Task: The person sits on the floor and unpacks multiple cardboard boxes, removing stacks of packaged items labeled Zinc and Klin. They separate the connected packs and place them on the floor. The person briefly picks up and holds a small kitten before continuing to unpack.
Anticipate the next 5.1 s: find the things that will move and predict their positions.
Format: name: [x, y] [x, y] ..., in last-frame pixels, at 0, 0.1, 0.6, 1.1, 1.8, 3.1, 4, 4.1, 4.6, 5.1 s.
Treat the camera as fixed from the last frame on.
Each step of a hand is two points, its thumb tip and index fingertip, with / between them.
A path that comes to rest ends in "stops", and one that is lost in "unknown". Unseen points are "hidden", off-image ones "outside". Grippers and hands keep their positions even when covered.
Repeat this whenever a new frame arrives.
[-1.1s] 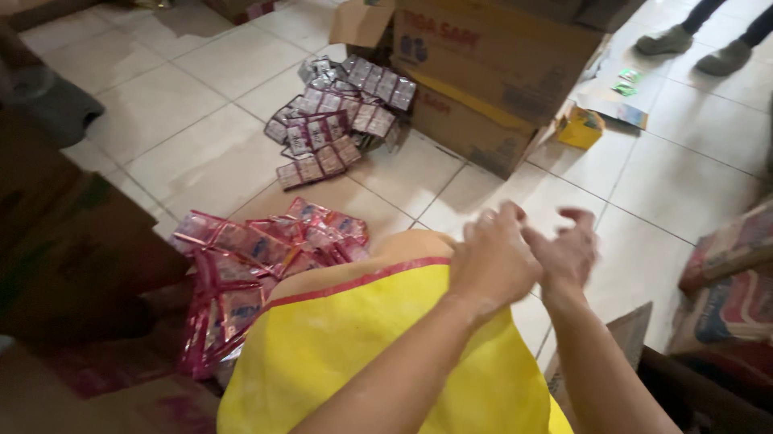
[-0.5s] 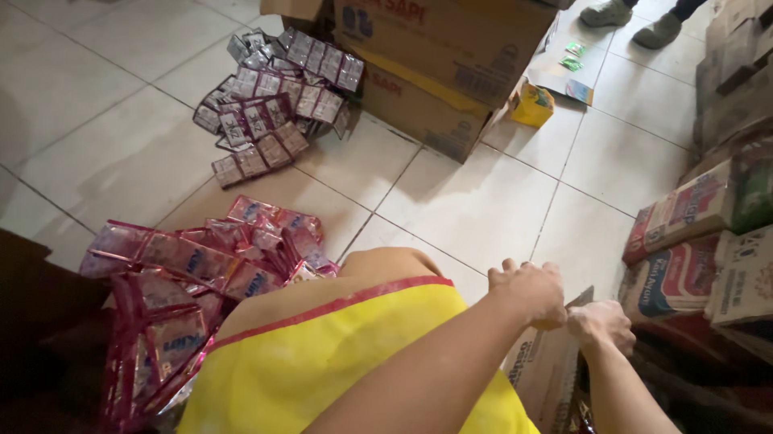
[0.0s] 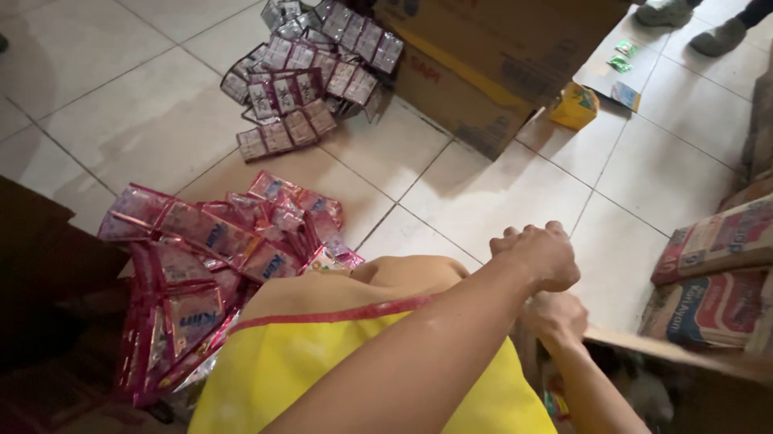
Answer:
open brown cardboard box: [610, 386] [610, 362] [522, 237] [514, 238] [546, 276] [561, 299] stops
black and white kitten: [640, 395] [640, 395] [640, 395] [640, 395] [640, 395] [522, 320] [528, 335] [525, 336] [528, 334] [623, 314]
left hand: [554, 265]/[547, 241] [552, 261]/[543, 236] [515, 265]/[509, 244] [524, 254]/[484, 215] [523, 249]/[475, 217] [478, 298]/[470, 262] [485, 285]/[473, 265] [504, 255]/[473, 258] [485, 295]/[478, 264] [586, 277]/[563, 242]
right hand: [523, 300]/[535, 299] [497, 302]/[507, 298] [451, 279]/[460, 271] [466, 273]/[476, 263] [530, 347]/[524, 330] [467, 324]/[479, 311] [490, 331]/[494, 327] [486, 327]/[490, 327] [482, 316]/[476, 297] [590, 270]/[575, 276]

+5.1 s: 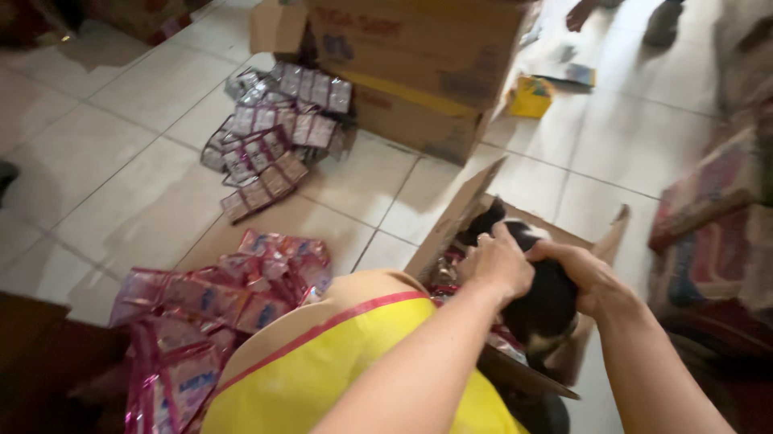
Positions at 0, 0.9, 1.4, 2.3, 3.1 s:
black and white kitten: [537, 289] [674, 367] [661, 367] [636, 367] hidden
white and green sachet strip: [491, 303] [491, 303] [491, 303] [491, 303] [511, 295]
left hand: [522, 262]/[499, 233] [576, 362]/[569, 344] [479, 310]/[474, 291] [484, 313]/[453, 266] [477, 275]/[446, 245]
right hand: [531, 254]/[524, 263] [714, 360]/[676, 354] [548, 228]/[551, 225] [515, 297]/[509, 312] [499, 287]/[496, 292]

